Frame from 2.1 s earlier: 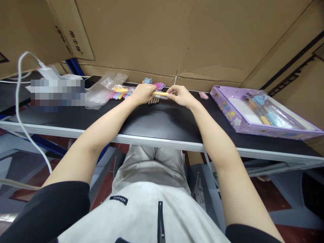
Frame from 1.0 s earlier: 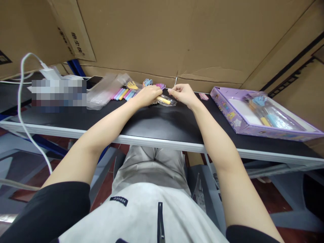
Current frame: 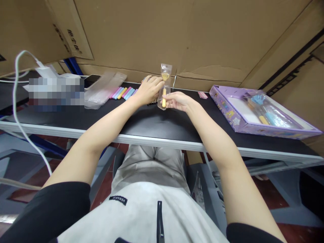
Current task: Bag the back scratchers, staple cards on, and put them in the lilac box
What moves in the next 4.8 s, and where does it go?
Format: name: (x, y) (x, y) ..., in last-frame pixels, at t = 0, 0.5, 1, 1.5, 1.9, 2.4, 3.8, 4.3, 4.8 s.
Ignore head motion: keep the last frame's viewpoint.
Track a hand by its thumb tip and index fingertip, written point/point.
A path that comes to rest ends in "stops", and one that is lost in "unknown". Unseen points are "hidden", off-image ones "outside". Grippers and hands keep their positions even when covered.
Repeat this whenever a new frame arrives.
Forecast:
yellow back scratcher in a clear bag: (165, 90) (170, 97) (170, 99) (170, 99) (169, 98) (169, 99) (157, 104) stops
pink header card: (202, 95) (202, 95) (202, 95) (202, 95) (202, 95) (202, 95) (202, 95) (202, 92) (197, 81)
left hand: (159, 91)/(165, 87) (160, 102)/(163, 103) (161, 104)/(165, 105) (158, 101)/(167, 103) (158, 102)/(164, 105) (161, 102)/(161, 105) (147, 106)/(147, 106) stops
right hand: (161, 97)/(162, 99) (167, 100)/(166, 102) (172, 103)/(177, 105) (171, 105)/(175, 106) (167, 106)/(170, 109) (170, 101)/(172, 104) (195, 95)/(208, 93) (200, 95)/(204, 91) (194, 83)/(198, 80)

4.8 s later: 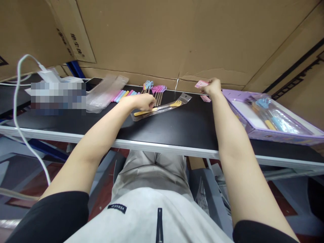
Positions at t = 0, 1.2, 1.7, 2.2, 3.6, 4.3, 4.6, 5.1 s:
yellow back scratcher in a clear bag: (159, 109) (157, 109) (158, 109) (153, 109) stops
pink header card: (201, 85) (187, 97) (190, 95) (191, 94) (188, 96) (188, 97) stops
left hand: (148, 110)/(149, 110) (144, 109)/(146, 110) (154, 108)/(156, 107) (188, 107)/(183, 94) (179, 95)/(178, 97) (185, 99)/(182, 98) (185, 108)/(182, 98) (184, 108)/(185, 98)
right hand: (196, 87)/(201, 83) (184, 97)/(186, 97) (189, 96)/(195, 92) (189, 96)/(195, 93) (185, 97)/(193, 93) (185, 97)/(192, 94) (183, 98)/(191, 94) (183, 99)/(188, 96)

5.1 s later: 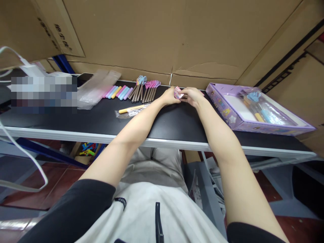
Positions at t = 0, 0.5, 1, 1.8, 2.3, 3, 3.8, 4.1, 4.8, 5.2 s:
right hand: (176, 93)/(181, 91) (178, 91)/(182, 90) (178, 92)/(181, 91) (177, 91)/(179, 90) (178, 93)/(180, 90) (181, 92)/(182, 91) (176, 91)/(178, 91) (183, 88)/(182, 88) (181, 89)/(184, 87) (185, 91)/(187, 84)

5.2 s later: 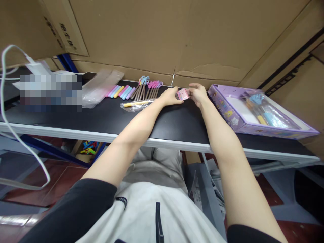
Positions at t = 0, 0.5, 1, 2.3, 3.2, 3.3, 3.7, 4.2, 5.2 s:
yellow back scratcher in a clear bag: (150, 101) (149, 101) (150, 101) (150, 76) (145, 78) (146, 78) (150, 81) (152, 81) (157, 84)
pink header card: (183, 95) (181, 94) (181, 93) (133, 35) (112, 56) (114, 58) (118, 59) (120, 59) (134, 64)
left hand: (181, 102)/(178, 95) (180, 102)/(177, 93) (181, 101)/(177, 94) (144, 65)/(142, 59) (128, 67)/(129, 68) (129, 67)/(131, 67) (133, 69)/(134, 71) (136, 71)/(137, 71) (147, 71)/(148, 74)
right hand: (187, 92)/(189, 85) (185, 84)/(188, 87) (179, 87)/(183, 92) (171, 82)/(175, 84) (165, 92)/(168, 94) (166, 92)/(169, 94) (169, 94)/(170, 96) (172, 95)/(172, 97) (161, 94)/(161, 86)

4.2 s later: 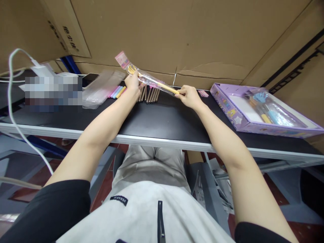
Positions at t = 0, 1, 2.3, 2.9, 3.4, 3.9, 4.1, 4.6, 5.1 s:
yellow back scratcher in a clear bag: (154, 81) (159, 84) (257, 105) (258, 106) (254, 109) (249, 109) stops
pink header card: (122, 59) (135, 65) (240, 92) stops
left hand: (137, 71)/(139, 71) (148, 72)/(149, 74) (160, 89)/(161, 88) (159, 91)/(160, 93) (159, 90)/(160, 93) (149, 82)/(152, 83) (148, 88)/(149, 86) (149, 93)/(150, 92) (153, 94)/(150, 90)
right hand: (174, 95)/(174, 96) (163, 94)/(163, 86) (253, 111)/(263, 110) (255, 119)/(260, 118) (241, 100)/(260, 100) (196, 73)/(195, 74) (181, 98)/(180, 91) (176, 101)/(172, 97) (173, 101)/(169, 96)

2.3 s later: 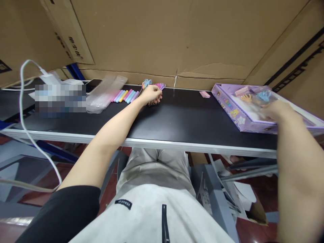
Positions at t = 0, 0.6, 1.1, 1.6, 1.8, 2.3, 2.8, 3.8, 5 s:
yellow back scratcher in a clear bag: (261, 104) (261, 105) (257, 108) (252, 108) stops
pink back scratcher with metal shaft: hidden hidden hidden hidden hidden hidden hidden (155, 94) (177, 93)
left hand: (161, 92)/(162, 91) (160, 94)/(161, 96) (161, 93)/(161, 95) (151, 85)/(153, 86) (149, 91)/(151, 89) (150, 96)/(152, 95) (155, 97)/(151, 93) (152, 91)/(151, 93) unknown
right hand: (257, 110)/(268, 109) (260, 119)/(264, 117) (244, 100)/(263, 98) (197, 74)/(196, 75) (183, 100)/(182, 93) (177, 103)/(174, 98) (174, 103)/(170, 98) (156, 105)/(153, 100) (179, 87)/(176, 90)

